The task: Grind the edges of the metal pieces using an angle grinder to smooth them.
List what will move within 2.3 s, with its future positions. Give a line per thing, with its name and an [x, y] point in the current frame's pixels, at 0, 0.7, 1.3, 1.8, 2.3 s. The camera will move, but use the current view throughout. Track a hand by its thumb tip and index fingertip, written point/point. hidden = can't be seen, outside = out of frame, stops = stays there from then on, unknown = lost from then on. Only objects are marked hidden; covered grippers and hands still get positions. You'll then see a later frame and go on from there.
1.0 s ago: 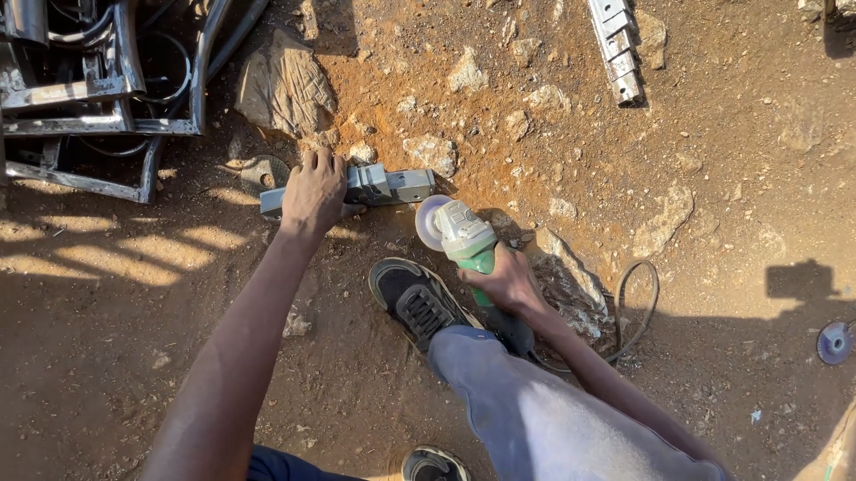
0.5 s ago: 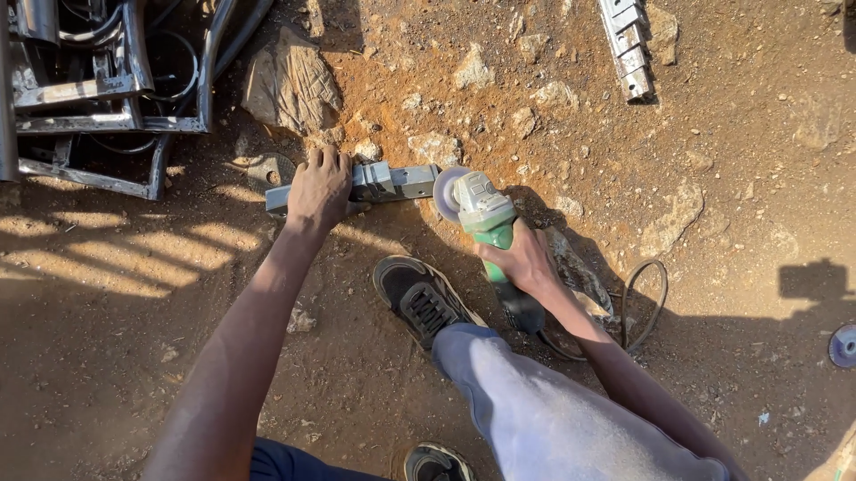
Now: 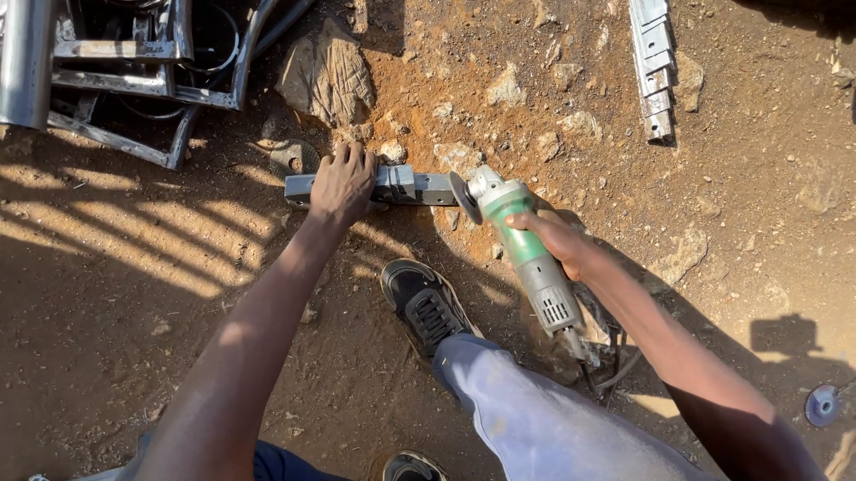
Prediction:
green and grey angle grinder: [523, 247] [556, 314] [559, 320] [572, 319] [735, 386]
short grey metal bracket piece: [373, 187] [373, 189] [386, 195] [317, 253] hidden
left hand: [367, 196]/[364, 160] [350, 204]/[380, 183] [403, 198]/[410, 179] [324, 293]/[306, 256] [146, 388]/[118, 349]
right hand: [506, 218]/[511, 228] [536, 299]/[542, 300] [563, 301]/[535, 304] [582, 297]/[548, 309] [742, 389]/[698, 362]

